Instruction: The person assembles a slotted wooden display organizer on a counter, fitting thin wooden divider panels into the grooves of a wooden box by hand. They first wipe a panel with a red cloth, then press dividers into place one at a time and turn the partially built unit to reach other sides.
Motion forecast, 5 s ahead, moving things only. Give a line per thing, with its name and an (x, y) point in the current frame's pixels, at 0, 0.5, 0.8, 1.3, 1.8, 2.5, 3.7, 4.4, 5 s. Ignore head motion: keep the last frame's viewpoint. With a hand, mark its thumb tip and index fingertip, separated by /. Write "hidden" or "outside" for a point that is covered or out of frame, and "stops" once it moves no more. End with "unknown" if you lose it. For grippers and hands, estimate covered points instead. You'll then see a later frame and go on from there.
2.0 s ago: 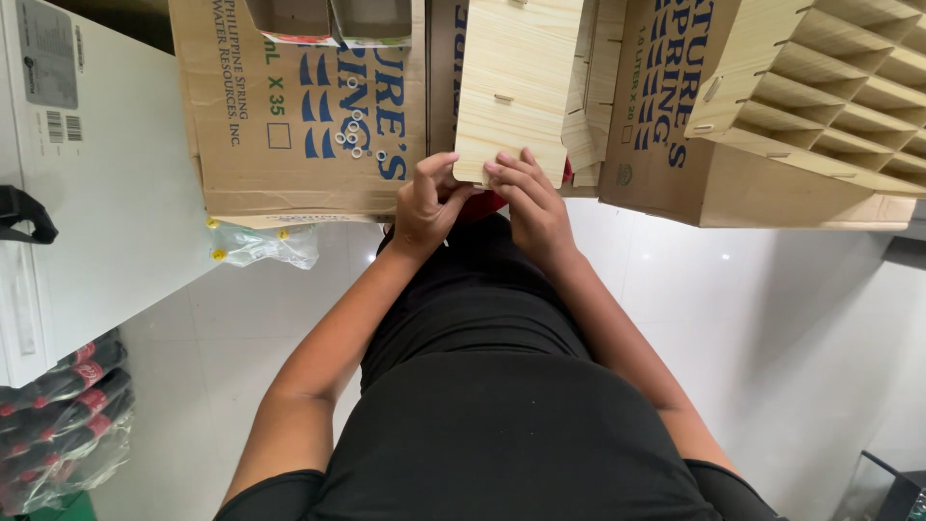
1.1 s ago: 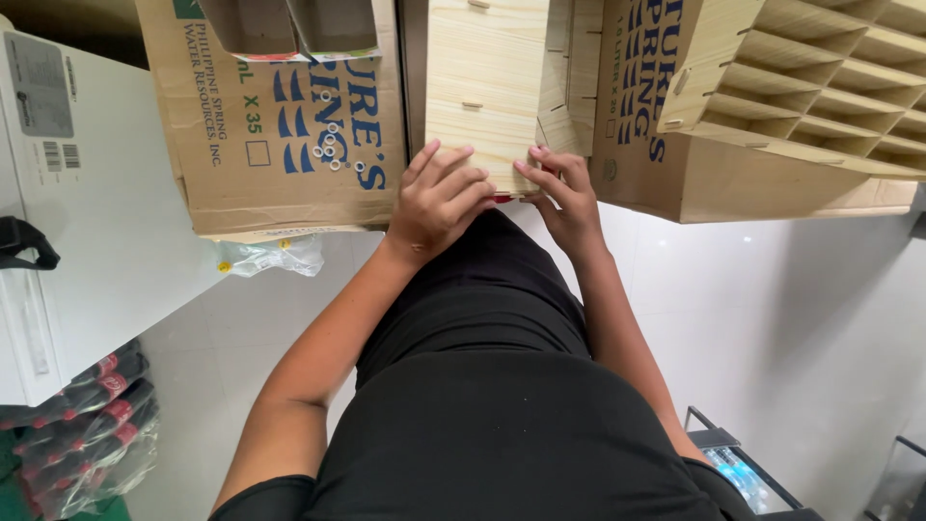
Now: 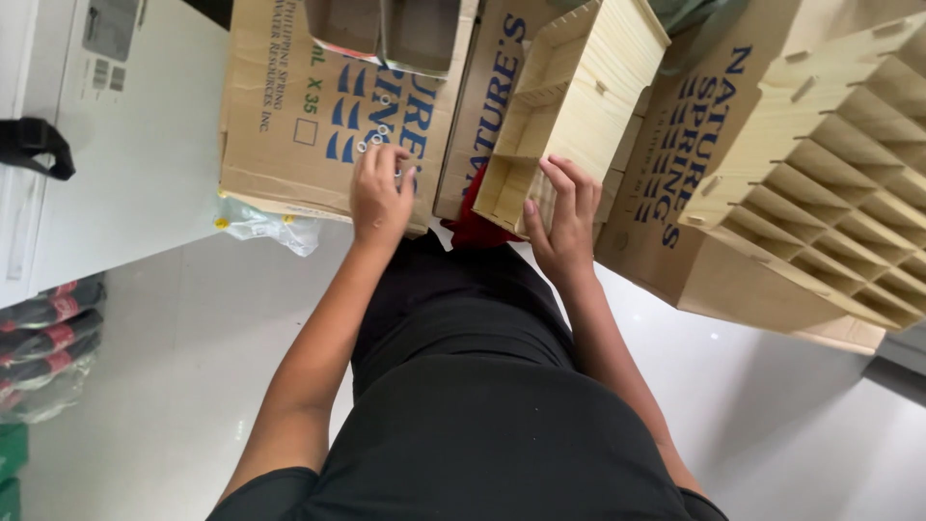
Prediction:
partly built wooden organizer: (572, 113) (541, 106) (561, 113) (551, 116) (562, 115) (559, 113) (538, 101) (538, 109) (581, 121)
small white rubber ring: hidden hidden (511, 157) (514, 153) (528, 149) (530, 153) (532, 136) stops
small white rubber ring: hidden hidden hidden hidden hidden hidden (379, 148) (485, 203) (526, 214)
left hand: (413, 170)/(407, 159) (404, 168)/(394, 164) (510, 152)/(500, 150) (507, 135)/(503, 117) (523, 140)/(501, 102) (524, 138)/(508, 112) (392, 167)/(387, 159) (485, 195)/(479, 182) (514, 213)/(538, 203)
right hand: (530, 200)/(546, 160) (553, 169)/(555, 146) (547, 165)/(554, 151) (526, 152)/(535, 160) (531, 146)/(550, 156) (545, 148)/(556, 156) (539, 158)/(537, 141) (489, 202)/(500, 201) (522, 225)/(529, 225)

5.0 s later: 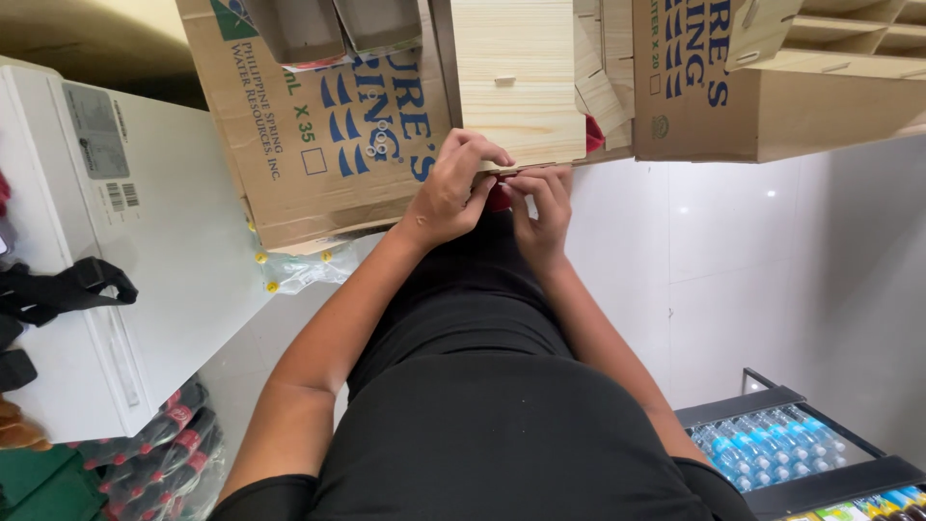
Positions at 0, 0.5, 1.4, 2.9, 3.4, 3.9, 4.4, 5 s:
partly built wooden organizer: (517, 51) (544, 56) (534, 55) (447, 44) (488, 47) (509, 38) (500, 40) (501, 42)
small white rubber ring: (499, 174) (528, 174) (526, 175) hidden hidden hidden hidden hidden
small white rubber ring: hidden hidden hidden (368, 154) (511, 203) (548, 161) (539, 164) (558, 161)
left hand: (486, 178)/(502, 159) (519, 181)/(531, 165) (509, 179)/(518, 172) (370, 153)/(364, 157) (508, 193)/(501, 187) (537, 155)/(543, 133) (531, 148)/(534, 138) (532, 152)/(534, 144)
right hand: (503, 186)/(508, 184) (527, 181)/(535, 182) (535, 172)/(557, 182) (484, 173)/(476, 161) (512, 217)/(518, 197) (552, 170)/(557, 165) (543, 171)/(549, 166) (558, 165)/(565, 161)

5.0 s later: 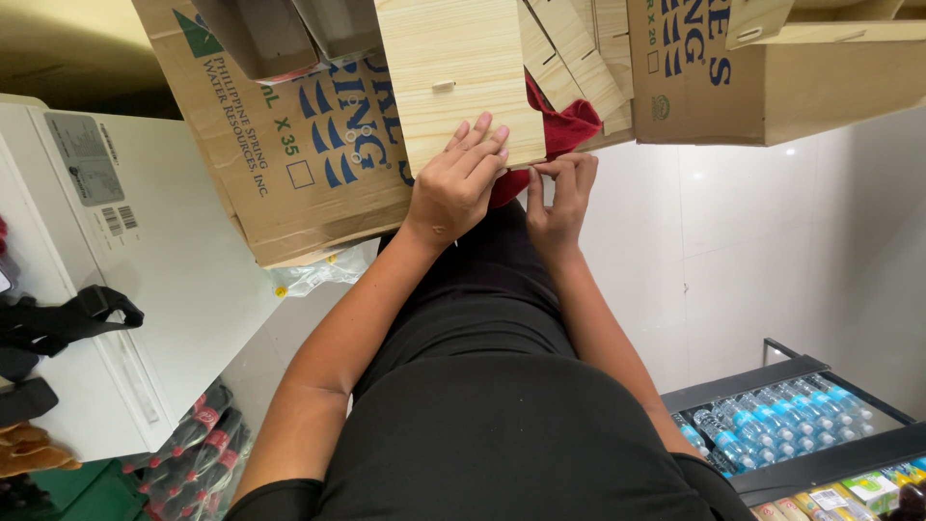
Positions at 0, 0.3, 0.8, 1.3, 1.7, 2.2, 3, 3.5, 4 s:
partly built wooden organizer: (456, 52) (458, 52) (420, 56) (390, 64) (368, 74) (416, 59) (478, 48) stops
small white rubber ring: hidden hidden hidden hidden (324, 181) (381, 130) outside outside outside
left hand: (500, 162)/(502, 154) (499, 168)/(500, 161) (447, 168)/(451, 151) (341, 186)/(322, 172) (324, 180)/(316, 182) (379, 133)/(380, 133) (429, 24)/(405, 32) (430, 17)/(409, 29) outside/(413, 8)
right hand: (531, 172)/(537, 168) (534, 172)/(540, 172) (547, 164)/(550, 159) (432, 155)/(414, 153) (369, 191)/(352, 193) (435, 141)/(438, 134) outside outside outside

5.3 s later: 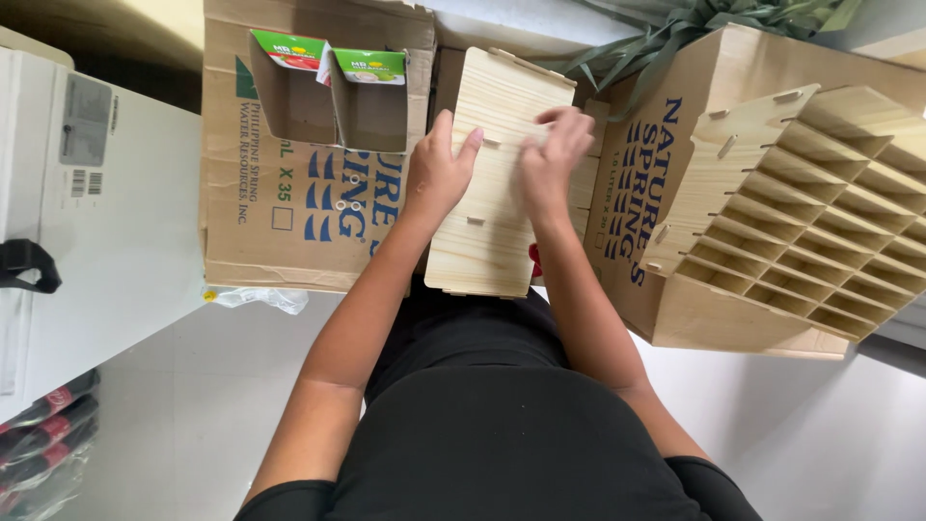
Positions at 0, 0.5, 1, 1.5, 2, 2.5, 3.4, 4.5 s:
partly built wooden organizer: (499, 179) (516, 177) (520, 142) (513, 152) (513, 152) (513, 152) (524, 149) (532, 153)
small white rubber ring: hidden hidden hidden hidden (350, 211) (404, 252) (466, 250) (481, 245)
left hand: (482, 131)/(456, 131) (479, 172)/(464, 142) (414, 231)/(415, 204) (360, 215)/(343, 200) (353, 212)/(346, 207) (394, 247)/(382, 246) (457, 240)/(453, 235) (466, 238)/(453, 234)
right hand: (522, 145)/(531, 133) (592, 149)/(582, 152) (542, 227)/(554, 202) (530, 253)/(576, 230) (527, 271)/(562, 271) (508, 280)/(510, 277) (477, 249)/(486, 252) (501, 241)/(509, 243)

